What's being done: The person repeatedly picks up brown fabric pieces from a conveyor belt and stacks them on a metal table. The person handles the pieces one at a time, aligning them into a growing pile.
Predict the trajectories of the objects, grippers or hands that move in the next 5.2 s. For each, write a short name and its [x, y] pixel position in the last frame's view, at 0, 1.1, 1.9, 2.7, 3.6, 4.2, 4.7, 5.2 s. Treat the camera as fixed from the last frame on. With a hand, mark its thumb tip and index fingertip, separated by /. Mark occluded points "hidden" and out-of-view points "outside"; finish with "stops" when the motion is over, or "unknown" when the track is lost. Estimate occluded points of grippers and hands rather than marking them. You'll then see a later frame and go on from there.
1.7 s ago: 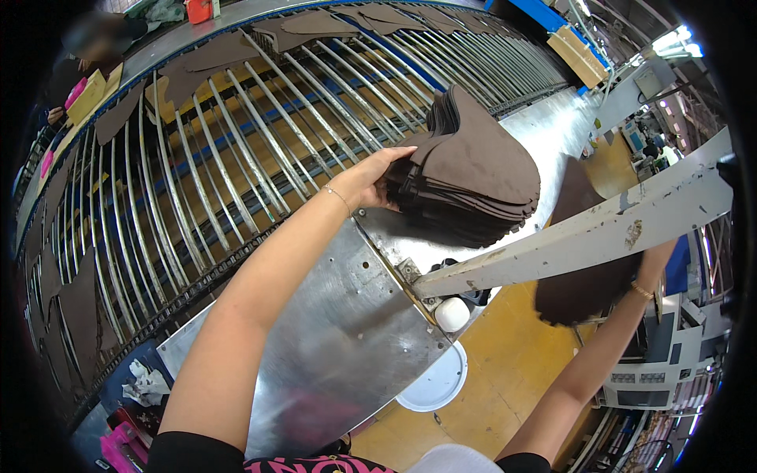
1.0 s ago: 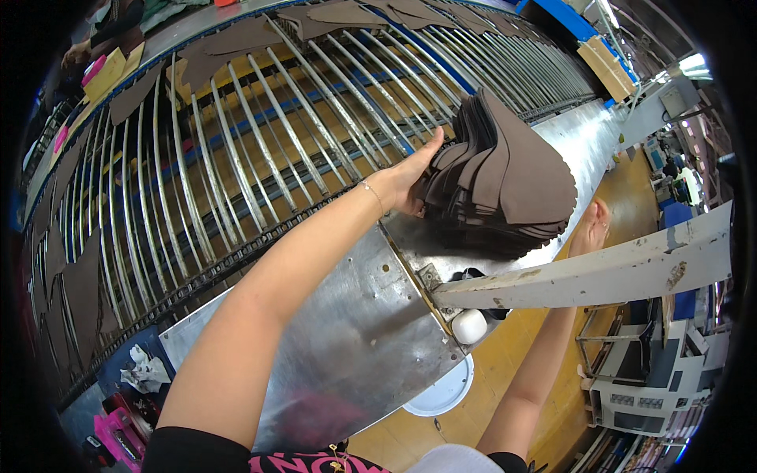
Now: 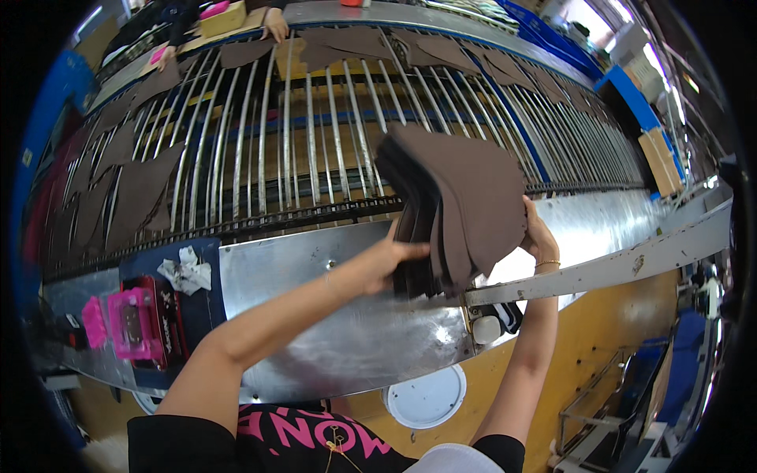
stack of brown fabric pieces: [447, 215] [391, 266] stops
brown fabric piece: [475, 195] [442, 224] [64, 242] [162, 329] [153, 117] [162, 129] stops
brown fabric piece: hidden hidden hidden hidden hidden hidden [418, 223] [448, 225]
left hand: [432, 249]/[425, 223] outside/[247, 441] [50, 300]/[54, 292] [107, 318]/[105, 314] [90, 318]/[88, 310] [99, 334]/[100, 328] [99, 284]/[103, 275] [103, 299]/[106, 288]
right hand: [527, 195]/[504, 208] [496, 260]/[526, 236] [135, 316]/[140, 304] [242, 335]/[238, 328] [189, 121]/[191, 115] [199, 114]/[208, 103] [435, 244]/[452, 240] [483, 279]/[506, 287]

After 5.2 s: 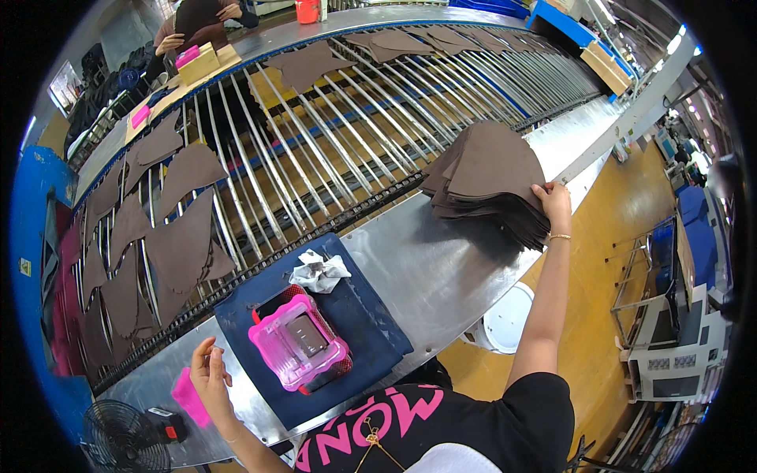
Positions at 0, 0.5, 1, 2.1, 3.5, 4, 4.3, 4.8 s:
brown fabric piece: [494, 162] [499, 162] [461, 99] [392, 295] [176, 236] [183, 257] [180, 261] [166, 269]
brown fabric piece: hidden hidden hidden hidden [506, 159] [507, 158] [514, 150] [427, 117]
left hand: [216, 350]/[212, 338] [226, 348]/[222, 336] [237, 313]/[219, 288] [267, 347]/[264, 342] [179, 280]/[163, 292] [178, 286]/[167, 286] [175, 283]/[164, 287] [171, 277]/[169, 270]
right hand: [533, 187]/[547, 189] [536, 188]/[548, 194] [545, 162]/[540, 141] [431, 271]/[429, 268] [543, 187]/[554, 184] [545, 186]/[557, 180] [566, 176]/[571, 169] [495, 189]/[503, 165]

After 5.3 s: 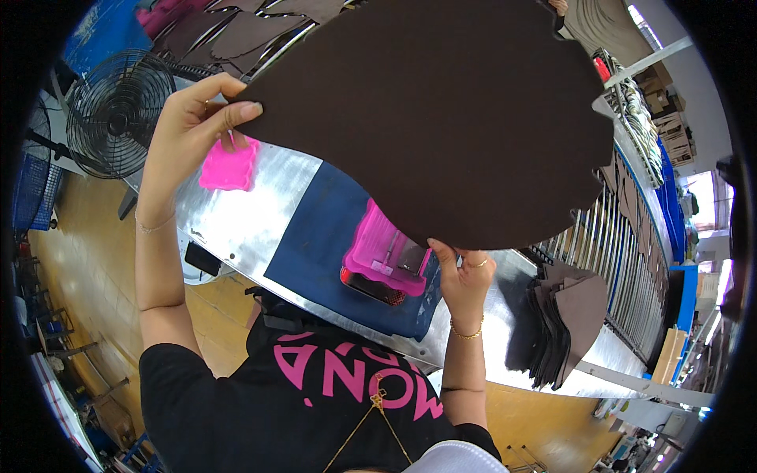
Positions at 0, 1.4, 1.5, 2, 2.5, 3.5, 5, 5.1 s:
brown fabric piece: hidden [587, 309] [587, 309] [576, 310] [577, 309] [608, 166] [524, 320] [547, 324]
left hand: [247, 109]/[253, 101] [302, 139]/[304, 121] [305, 139]/[308, 120] [335, 135]/[341, 119] [329, 151]/[336, 132] [453, 146]/[463, 138] [426, 253]/[426, 247] [469, 254]/[466, 249]
right hand: [438, 242]/[444, 236] [506, 177]/[518, 173] [535, 202]/[548, 198] [570, 353]/[576, 365] [573, 347]/[580, 355] [616, 286]/[618, 276] [523, 349]/[527, 342] [557, 364]/[562, 355]

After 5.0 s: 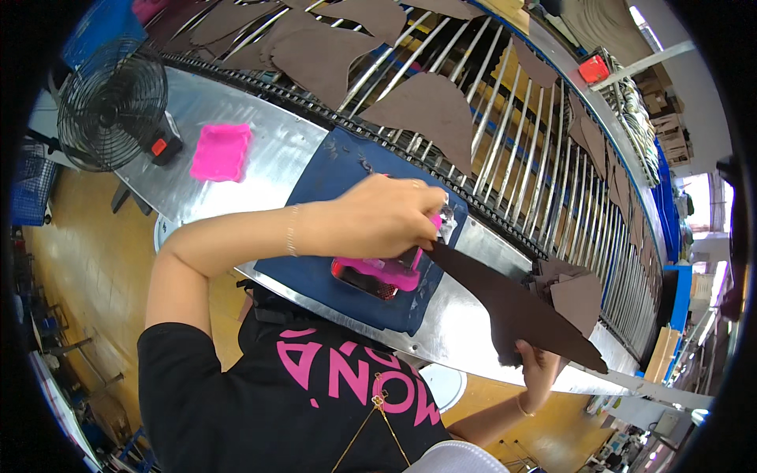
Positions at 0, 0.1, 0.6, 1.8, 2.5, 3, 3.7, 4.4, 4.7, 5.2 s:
brown fabric piece: [520, 313] [544, 318] [495, 92] [407, 76] [407, 76] [407, 76] [407, 76] [407, 76] [407, 76] hidden
brown fabric piece: hidden hidden hidden [570, 305] [526, 107] [455, 174] [570, 258] [442, 85] [431, 93] [431, 81]
brown fabric piece: hidden hidden hidden hidden hidden hidden hidden [575, 309] [572, 312] [594, 312]
left hand: [422, 242]/[422, 236] [466, 244]/[463, 239] outside [336, 87]/[339, 58] [322, 83]/[332, 72] [292, 142]/[289, 131] [578, 192]/[582, 176] [412, 46]/[410, 47] [399, 58]/[394, 56] [441, 58]/[441, 45]
right hand: [517, 342]/[521, 335] [552, 359]/[556, 350] [534, 151]/[539, 144] [567, 348]/[573, 359] [502, 238]/[512, 228] [458, 258]/[460, 250] [617, 334]/[621, 327] [563, 354]/[568, 359] [561, 354]/[564, 365] [599, 349]/[607, 351]

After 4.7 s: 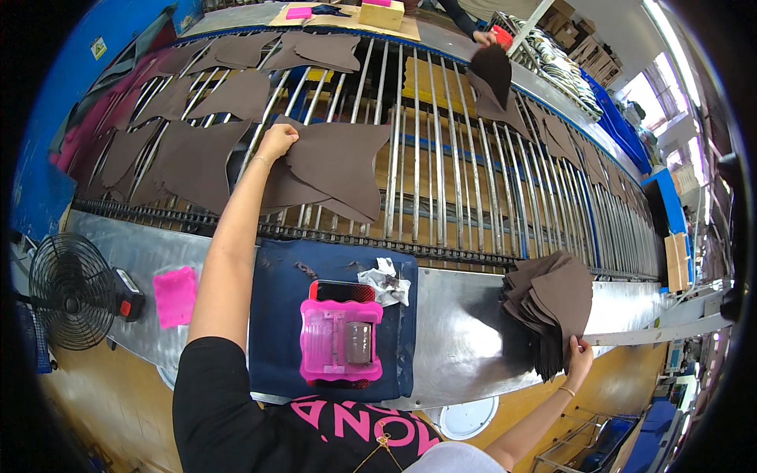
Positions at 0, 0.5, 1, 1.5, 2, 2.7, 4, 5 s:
brown fabric piece: [338, 163] [312, 196] stops
brown fabric piece: [565, 296] [583, 293] [428, 194] [372, 275] [535, 312] [367, 120] [284, 144] [284, 144]
brown fabric piece: hidden hidden hidden hidden hidden [566, 297] [596, 218] [426, 313]
left hand: [298, 135]/[294, 134] [323, 136]/[320, 120] [236, 249]/[242, 245] [229, 304]/[220, 309] [396, 336]/[397, 317] [316, 142]/[319, 146] [376, 234]/[374, 177] [286, 323]/[288, 316]
right hand: [572, 337]/[580, 342] [604, 324]/[613, 319] [447, 317]/[463, 298] [411, 327]/[413, 319] [566, 346]/[570, 337] [596, 300]/[604, 295] [625, 323]/[630, 310] [446, 337]/[448, 326]

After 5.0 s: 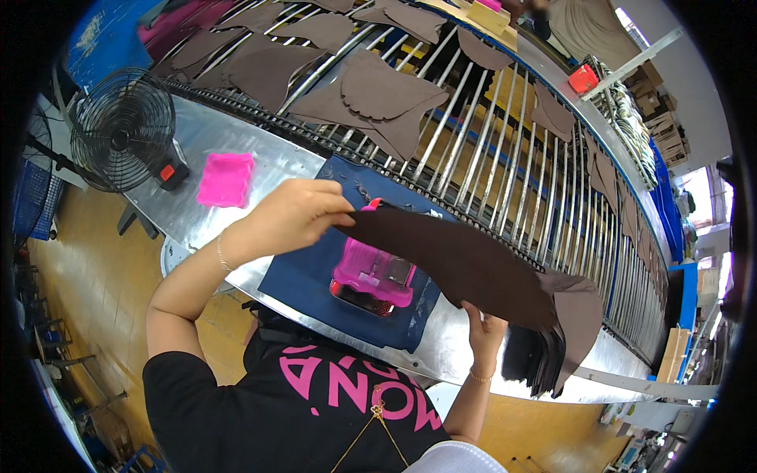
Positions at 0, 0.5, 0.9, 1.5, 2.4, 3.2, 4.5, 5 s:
brown fabric piece: [467, 263] [580, 209] [466, 52] [420, 60] [415, 56] stops
brown fabric piece: hidden hidden hidden hidden [580, 304] [579, 333] [445, 244] [561, 246]
left hand: [343, 218]/[347, 213] [436, 220]/[446, 190] [290, 181]/[287, 164] [259, 215]/[255, 203] [352, 187]/[355, 177] [353, 201]/[356, 189] [318, 205]/[317, 194] [443, 238]/[439, 222]
right hand: [467, 306]/[473, 296] [595, 280]/[595, 272] [495, 97]/[494, 94] [452, 82]/[458, 81] [591, 312]/[597, 312] [571, 366]/[581, 371] [465, 290]/[465, 285] [570, 310]/[572, 302]

